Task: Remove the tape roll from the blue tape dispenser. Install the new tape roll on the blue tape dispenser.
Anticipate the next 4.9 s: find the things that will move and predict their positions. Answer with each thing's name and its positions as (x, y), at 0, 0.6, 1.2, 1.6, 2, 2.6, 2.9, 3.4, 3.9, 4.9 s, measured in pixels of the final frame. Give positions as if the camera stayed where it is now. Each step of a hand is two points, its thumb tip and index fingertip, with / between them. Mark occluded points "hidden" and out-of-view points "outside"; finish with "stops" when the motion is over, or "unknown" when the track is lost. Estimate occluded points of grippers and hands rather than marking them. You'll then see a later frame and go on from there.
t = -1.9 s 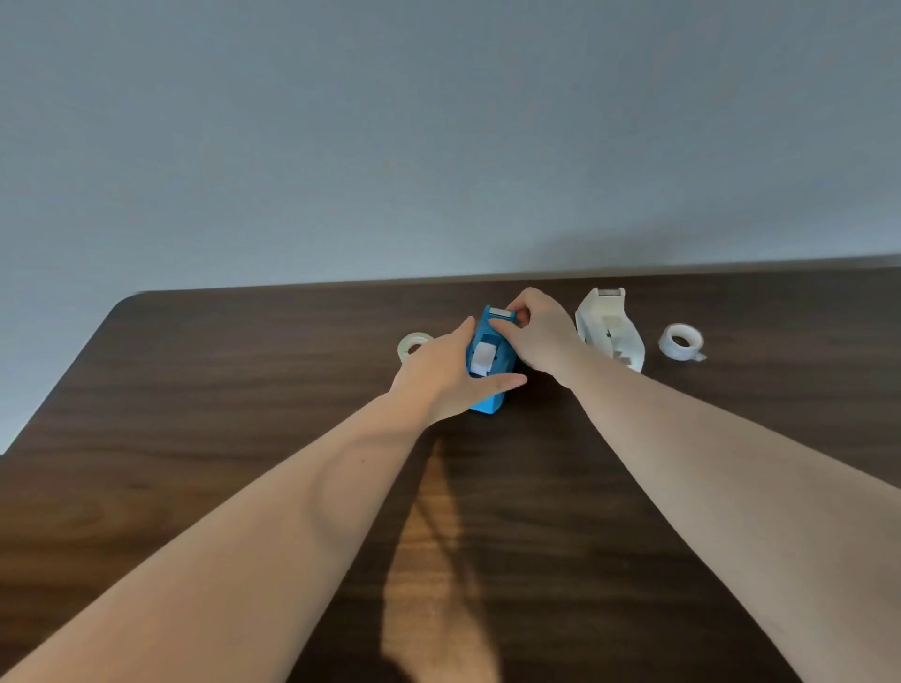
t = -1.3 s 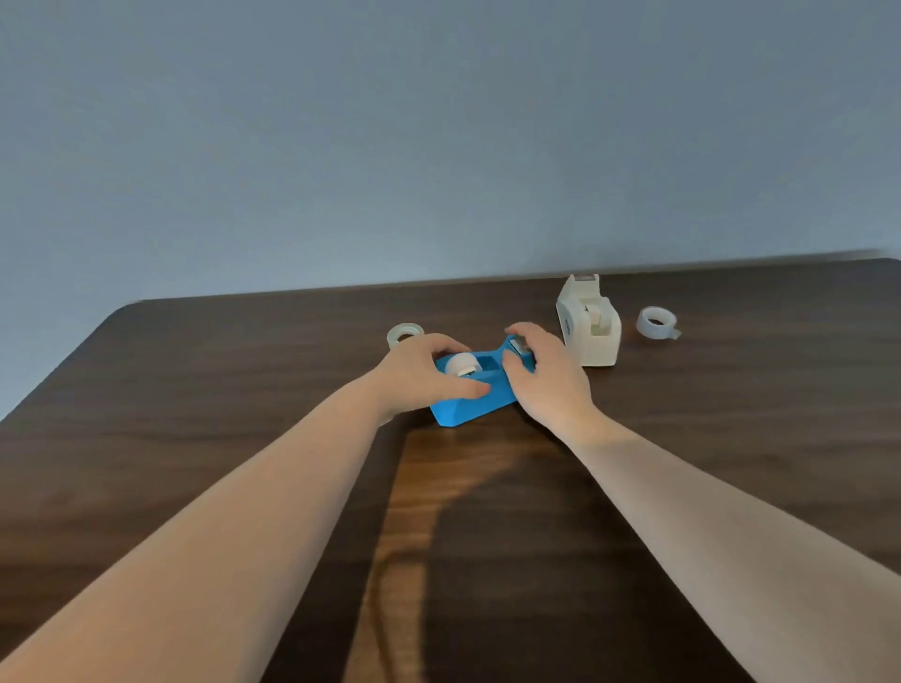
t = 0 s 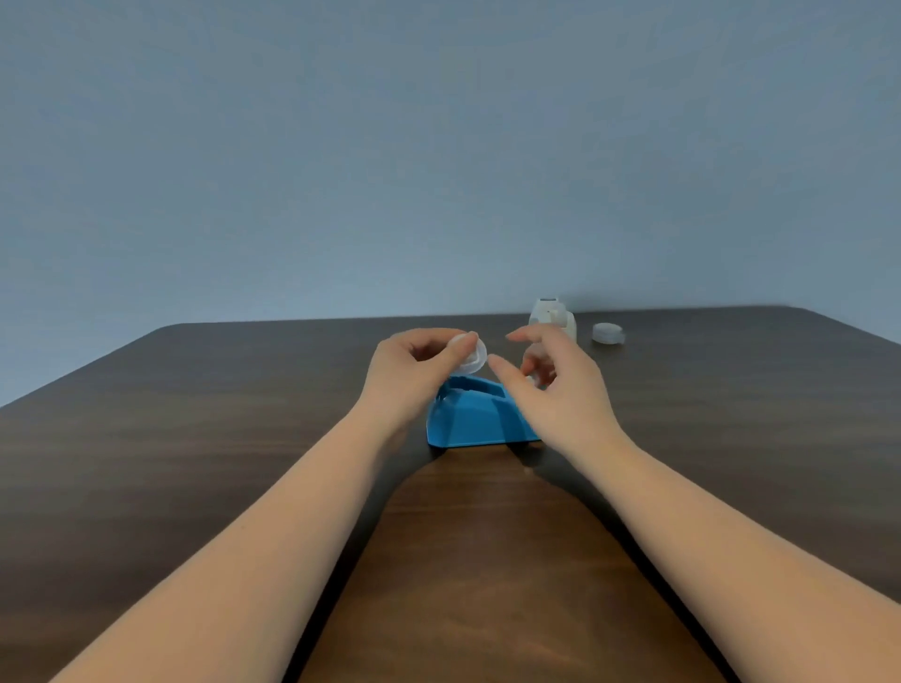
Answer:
thin white tape roll: (467, 353) (478, 347) (425, 392) stops
yellowish clear tape roll: (408, 340) (408, 340) (408, 340) (408, 340) (408, 340) (386, 366) (437, 340) (457, 346) (463, 341) (468, 362)
small white plastic spool: (472, 358) (492, 351) (506, 338) (486, 325) (499, 329) (499, 339) (492, 339) (473, 344) (474, 338) (470, 363)
left hand: (473, 335)/(475, 335) (484, 332)/(486, 338) (430, 387)/(426, 383) (404, 349)/(416, 330) (390, 359)/(412, 326) (390, 368)/(384, 342) (438, 343)/(432, 324) (453, 345)/(458, 329) (449, 353)/(466, 323) (457, 358)/(470, 349)
right hand: (491, 354)/(503, 331) (483, 359)/(480, 335) (508, 341)/(506, 327) (486, 322)/(488, 310) (501, 326)/(498, 318) (499, 339)/(499, 326) (494, 338)/(495, 322) (474, 345)/(470, 326) (448, 368)/(451, 336) (460, 361)/(462, 351)

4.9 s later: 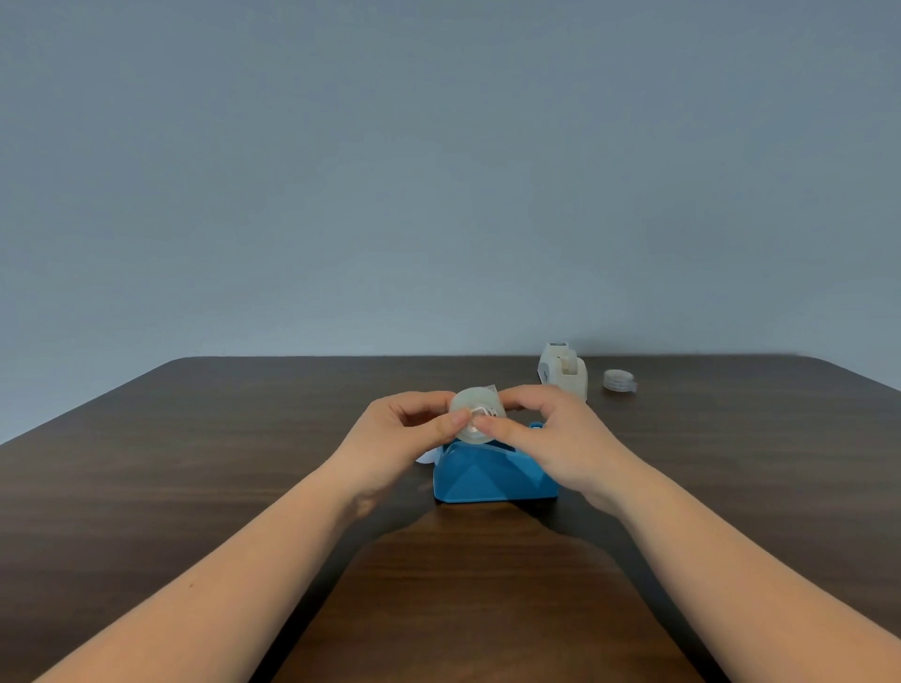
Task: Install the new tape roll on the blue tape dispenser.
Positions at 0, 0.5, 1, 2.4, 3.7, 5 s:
blue tape dispenser: (493, 475) (493, 475) (493, 475) (493, 475) (497, 471) (479, 425)
thin white tape roll: (429, 456) (429, 456) (429, 456) (429, 456) hidden (431, 430)
yellowish clear tape roll: (477, 414) (482, 419) (474, 420) (478, 435) (479, 435) (483, 406)
small white plastic spool: (480, 418) (482, 422) (477, 427) (481, 442) (481, 442) (475, 407)
left hand: (467, 414)/(479, 402) (472, 416)/(487, 410) (468, 418)/(470, 402) (475, 441)/(476, 419) (475, 444)/(475, 419) (441, 429)/(432, 394)
right hand: (469, 416)/(472, 406) (484, 416)/(478, 418) (483, 424)/(476, 408) (523, 412)/(521, 421) (555, 471)/(547, 450) (473, 456)/(487, 391)

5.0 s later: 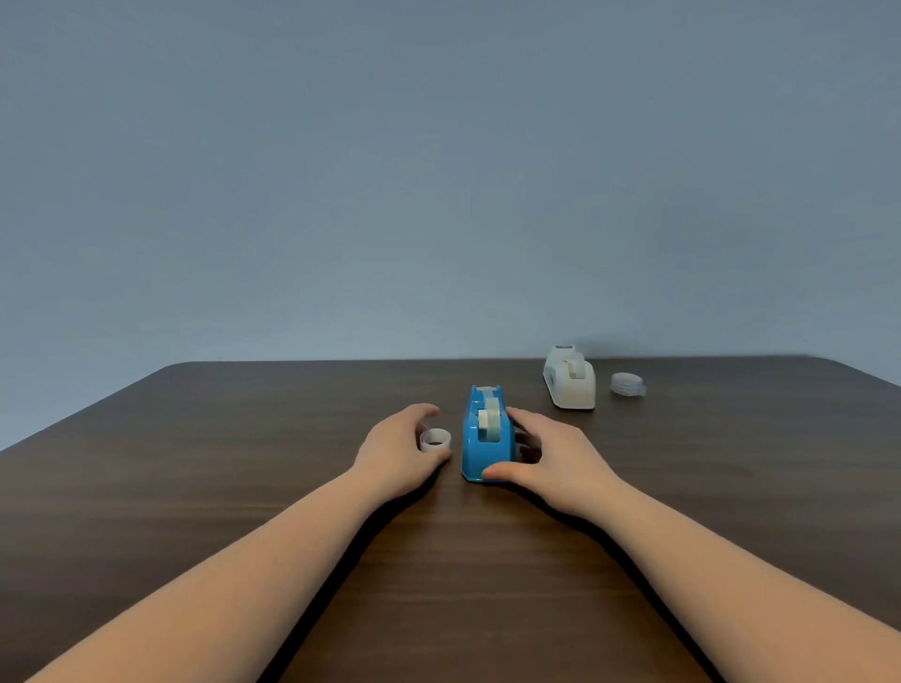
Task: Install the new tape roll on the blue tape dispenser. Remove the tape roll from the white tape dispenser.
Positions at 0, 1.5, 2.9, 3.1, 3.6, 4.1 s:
blue tape dispenser: (487, 439) (493, 380) stops
white tape dispenser: (570, 380) (570, 380) (554, 485) stops
thin white tape roll: (435, 441) hidden (439, 393) stops
yellowish clear tape roll: (491, 418) hidden (477, 370) stops
small white plastic spool: (483, 420) hidden (470, 373) stops
narrow white tape roll: (576, 369) (576, 369) hidden (533, 434) (553, 434) (585, 420)
small cream plastic spool: hidden (575, 374) hidden (516, 434) (530, 434) (529, 417)
left hand: (446, 440)/(436, 402) (498, 335)/(489, 313) (542, 440)/(547, 430) (528, 414)/(532, 409) (544, 405)/(554, 414) (537, 417)/(540, 394)
right hand: (480, 471)/(494, 400) (580, 308)/(585, 331) (565, 474)/(599, 460) (567, 475)/(593, 458) (549, 435)/(542, 419) (585, 406)/(569, 396)

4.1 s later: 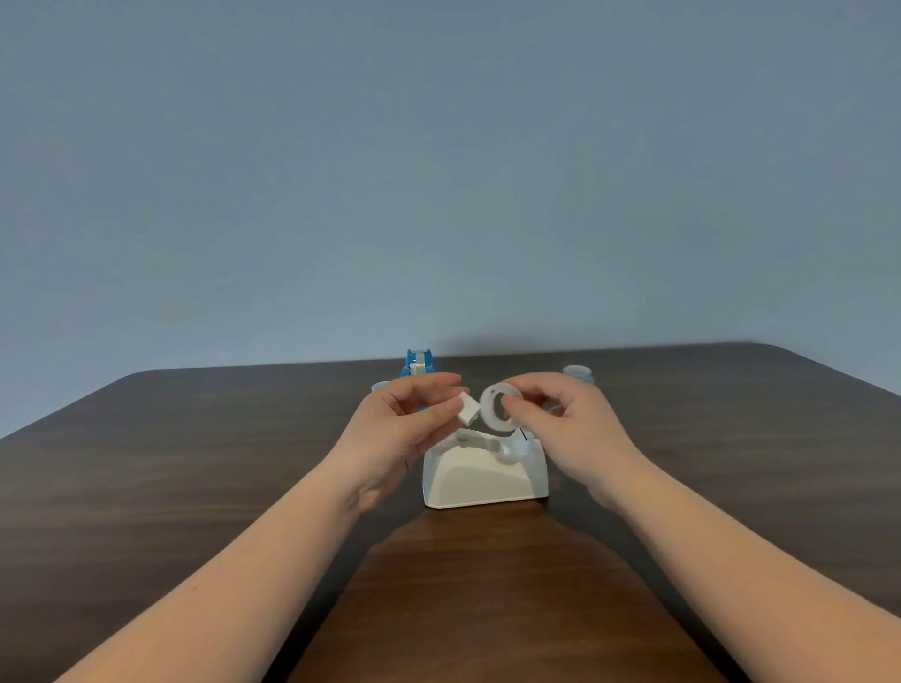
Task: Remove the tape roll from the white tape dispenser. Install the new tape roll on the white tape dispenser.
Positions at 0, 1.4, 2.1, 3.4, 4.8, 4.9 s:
narrow white tape roll: (501, 407) (554, 457) stops
small cream plastic spool: (467, 408) (474, 418) (479, 397) (483, 422) (466, 441) (466, 442)
grayish clear tape roll: (577, 373) (564, 372) (495, 387) (478, 414) (464, 434) (462, 435)
left hand: (461, 406)/(464, 384) (477, 412)/(474, 394) (487, 403)/(478, 376) (486, 420)/(479, 401) (458, 432)/(466, 419) (461, 445)/(465, 416)
right hand: (506, 394)/(493, 386) (559, 369)/(564, 359) (500, 373)/(480, 381) (481, 399)/(469, 409) (485, 430)/(476, 413) (485, 429)/(477, 413)

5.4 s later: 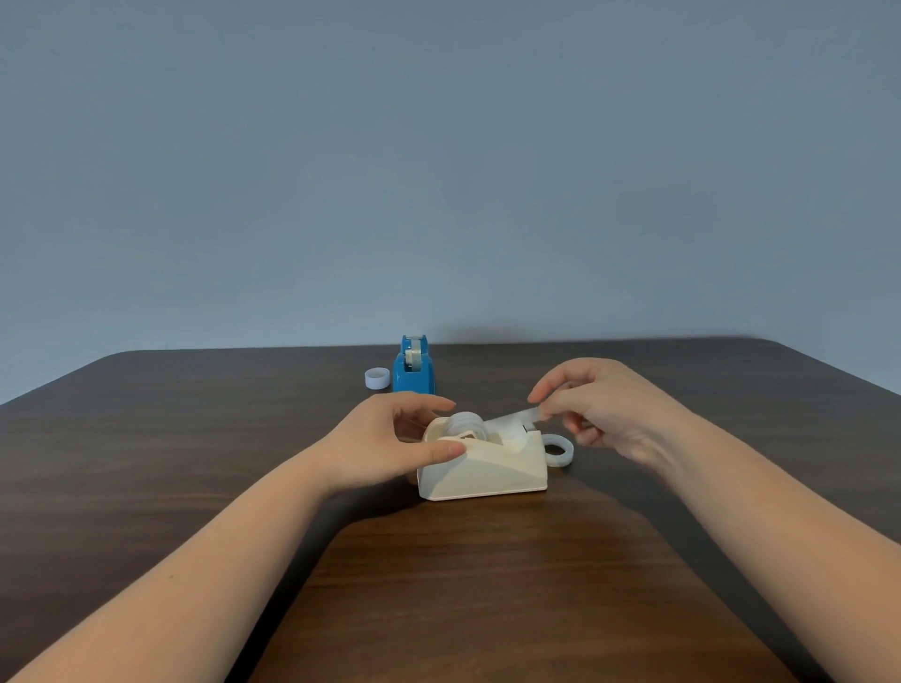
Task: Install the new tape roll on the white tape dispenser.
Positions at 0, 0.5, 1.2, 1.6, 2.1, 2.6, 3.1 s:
white tape dispenser: (483, 465) (483, 465) (482, 464) (475, 455) (492, 447) (512, 390) (511, 373)
narrow white tape roll: (556, 451) (556, 451) (556, 451) (556, 451) (564, 433) (562, 395) (556, 376)
small cream plastic spool: (466, 435) (467, 436) (465, 436) (473, 432) (495, 430) (518, 379) (514, 360)
grayish clear tape roll: (465, 427) (465, 427) (463, 428) (467, 427) (490, 428) (514, 375) (512, 356)
left hand: (463, 443)/(460, 401) (461, 443)/(461, 406) (464, 441)/(463, 404) (494, 447)/(463, 404) (504, 475)/(496, 420) (533, 405)/(499, 379) (526, 384)/(498, 362)
right hand: (547, 419)/(531, 408) (567, 428)/(547, 433) (559, 430)/(535, 442) (542, 464)/(525, 413) (548, 437)/(544, 405) (550, 395)/(554, 373) (548, 376)/(551, 358)

